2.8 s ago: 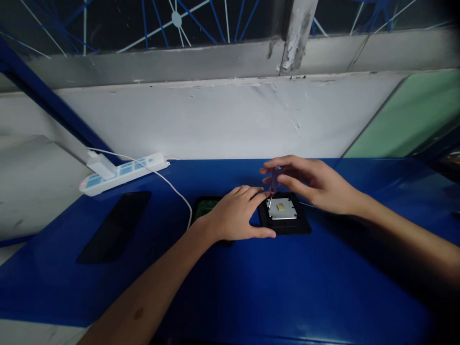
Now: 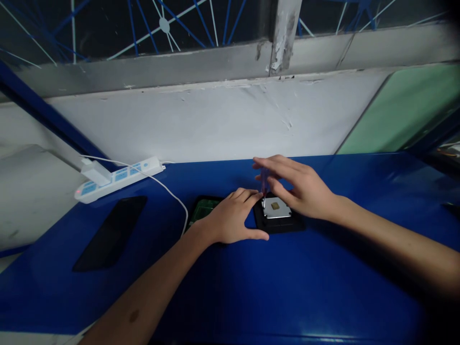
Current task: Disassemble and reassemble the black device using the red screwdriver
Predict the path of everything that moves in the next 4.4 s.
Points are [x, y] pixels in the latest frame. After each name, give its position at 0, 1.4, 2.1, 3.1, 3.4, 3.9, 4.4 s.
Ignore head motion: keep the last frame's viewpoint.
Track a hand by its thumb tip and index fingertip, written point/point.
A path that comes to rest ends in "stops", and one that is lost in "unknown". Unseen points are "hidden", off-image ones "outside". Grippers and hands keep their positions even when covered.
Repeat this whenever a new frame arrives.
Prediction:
red screwdriver: [264, 185] [266, 188] [268, 190] [265, 191] [267, 192] [273, 185] [317, 203]
right hand: [270, 181]/[251, 163] [267, 183]/[255, 170] [263, 191]/[259, 177] [267, 189]/[257, 173] [265, 184]/[264, 174] [268, 184]/[268, 169] [314, 192]/[323, 163]

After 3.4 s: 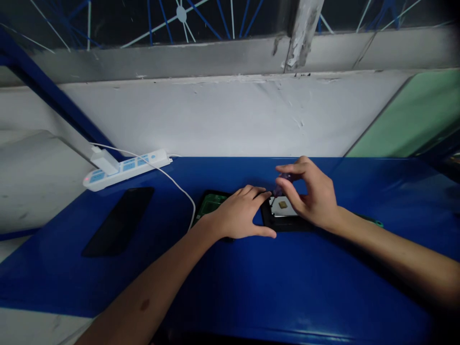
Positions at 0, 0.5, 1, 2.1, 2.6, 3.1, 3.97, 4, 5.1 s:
red screwdriver: [279, 188] [284, 182] [329, 202] hidden hidden hidden hidden hidden [339, 205]
black device cover with metal plate: [285, 210] [285, 209] [285, 210] [309, 226] [314, 225] [313, 226] [321, 225] [321, 226] hidden
green circuit board: [211, 206] [211, 206] [211, 206] [211, 206] [217, 213] [207, 233] [264, 220] [264, 220] [267, 216]
black device base shell: [214, 215] [214, 215] [214, 215] [214, 215] [219, 216] [211, 237] [267, 222] [267, 223] hidden
left hand: [276, 237]/[274, 195] [278, 238]/[274, 195] [280, 239]/[274, 193] [306, 261]/[302, 203] [222, 249]/[231, 189] [205, 275]/[220, 206] [273, 260]/[267, 195] [274, 259]/[267, 194] [268, 257]/[260, 191]
right hand: [278, 180]/[277, 170] [280, 180]/[280, 165] [326, 191]/[337, 163] [315, 192]/[313, 182] [319, 190]/[318, 173] [309, 201]/[304, 185] [303, 210]/[296, 195] [302, 213]/[295, 197] [296, 256]/[288, 215]

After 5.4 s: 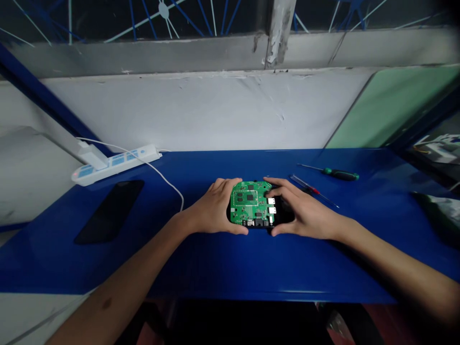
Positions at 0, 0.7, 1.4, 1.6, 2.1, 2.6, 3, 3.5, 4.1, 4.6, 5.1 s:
green circuit board: [252, 203] [252, 202] [253, 198] [254, 199] [254, 198] [248, 195] [263, 199] [267, 200] [264, 204] stops
left hand: [247, 236]/[245, 180] [246, 237]/[244, 179] [248, 227]/[245, 167] [246, 228]/[246, 168] [245, 228]/[244, 169] [246, 224]/[242, 169] [253, 223]/[249, 168] [259, 227]/[244, 175] stops
right hand: [274, 237]/[267, 198] [275, 216]/[267, 181] [278, 212]/[273, 172] [278, 213]/[273, 173] [279, 213]/[273, 172] [260, 222]/[269, 169] [269, 227]/[283, 173] [276, 229]/[288, 175] [273, 232]/[288, 184] [273, 231]/[292, 181] [273, 229]/[292, 179]

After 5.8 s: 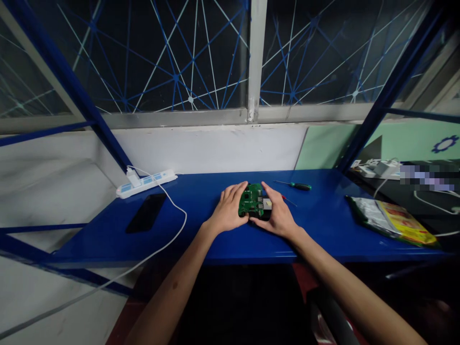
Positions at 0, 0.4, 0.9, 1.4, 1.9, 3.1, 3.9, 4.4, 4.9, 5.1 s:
green circuit board: [251, 200] [248, 202] [248, 197] [248, 197] [248, 197] [248, 198] [248, 198] [246, 206] stops
left hand: [247, 214]/[247, 182] [256, 223]/[238, 178] [245, 213]/[234, 186] [241, 212]/[236, 192] [242, 212]/[235, 192] [242, 215]/[240, 182] [246, 220]/[240, 184] [255, 225]/[244, 185] [248, 224]/[241, 194] [244, 217]/[245, 198]
right hand: [252, 220]/[264, 188] [251, 225]/[256, 206] [252, 217]/[262, 189] [256, 214]/[263, 183] [256, 213]/[263, 183] [256, 215]/[264, 183] [255, 218]/[267, 184] [249, 232]/[250, 201] [248, 233]/[250, 203] [249, 228]/[252, 204]

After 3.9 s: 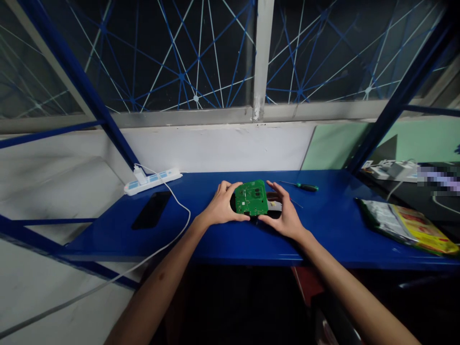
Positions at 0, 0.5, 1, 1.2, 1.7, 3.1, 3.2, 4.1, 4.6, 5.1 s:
green circuit board: [252, 198] [250, 206] [247, 206] [249, 207] [255, 205] [245, 200] [245, 199] [244, 204] stops
black device base shell: [244, 209] [244, 209] [244, 209] [244, 209] [244, 209] [244, 209] [244, 209] [244, 209] [244, 209] [243, 198]
left hand: [249, 221]/[244, 183] [258, 225]/[248, 185] [252, 224]/[245, 194] [247, 217]/[249, 198] [247, 228]/[242, 182] [242, 222]/[235, 182] [241, 220]/[234, 181] [236, 227]/[234, 189] [236, 228]/[236, 193] [237, 227]/[237, 203]
right hand: [258, 219]/[271, 184] [252, 233]/[254, 202] [251, 233]/[253, 204] [252, 228]/[255, 204] [256, 225]/[262, 194] [261, 209]/[250, 184] [260, 208]/[251, 182] [259, 212]/[253, 184] [258, 213]/[252, 185] [257, 209]/[250, 190]

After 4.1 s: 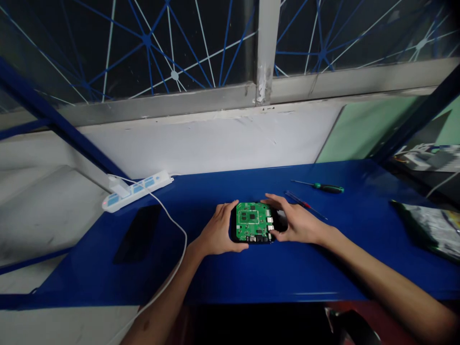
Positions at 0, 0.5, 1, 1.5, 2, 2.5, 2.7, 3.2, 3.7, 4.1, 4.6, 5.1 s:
black device cover with metal plate: [281, 220] [281, 220] [281, 220] [291, 219] [293, 223] [293, 213] [267, 202] [260, 212] stops
green circuit board: [254, 222] [253, 224] [254, 226] [254, 225] [254, 225] [254, 225] [260, 238] stops
left hand: [245, 248]/[239, 200] [245, 250]/[241, 204] [246, 250]/[244, 217] [247, 250]/[244, 215] [249, 250]/[244, 215] [250, 250]/[242, 205] [256, 239]/[243, 186] [257, 238]/[251, 189] [251, 231]/[246, 191] [251, 231]/[248, 192] [252, 233]/[247, 191] [254, 234]/[248, 191]
right hand: [273, 232]/[264, 195] [273, 234]/[263, 197] [270, 227]/[260, 202] [300, 230]/[289, 196] [306, 246]/[290, 202] [302, 236]/[296, 187] [277, 229]/[272, 179] [268, 238]/[263, 190] [265, 243]/[261, 190] [267, 242]/[264, 189] [268, 241]/[267, 188] [267, 240]/[268, 188]

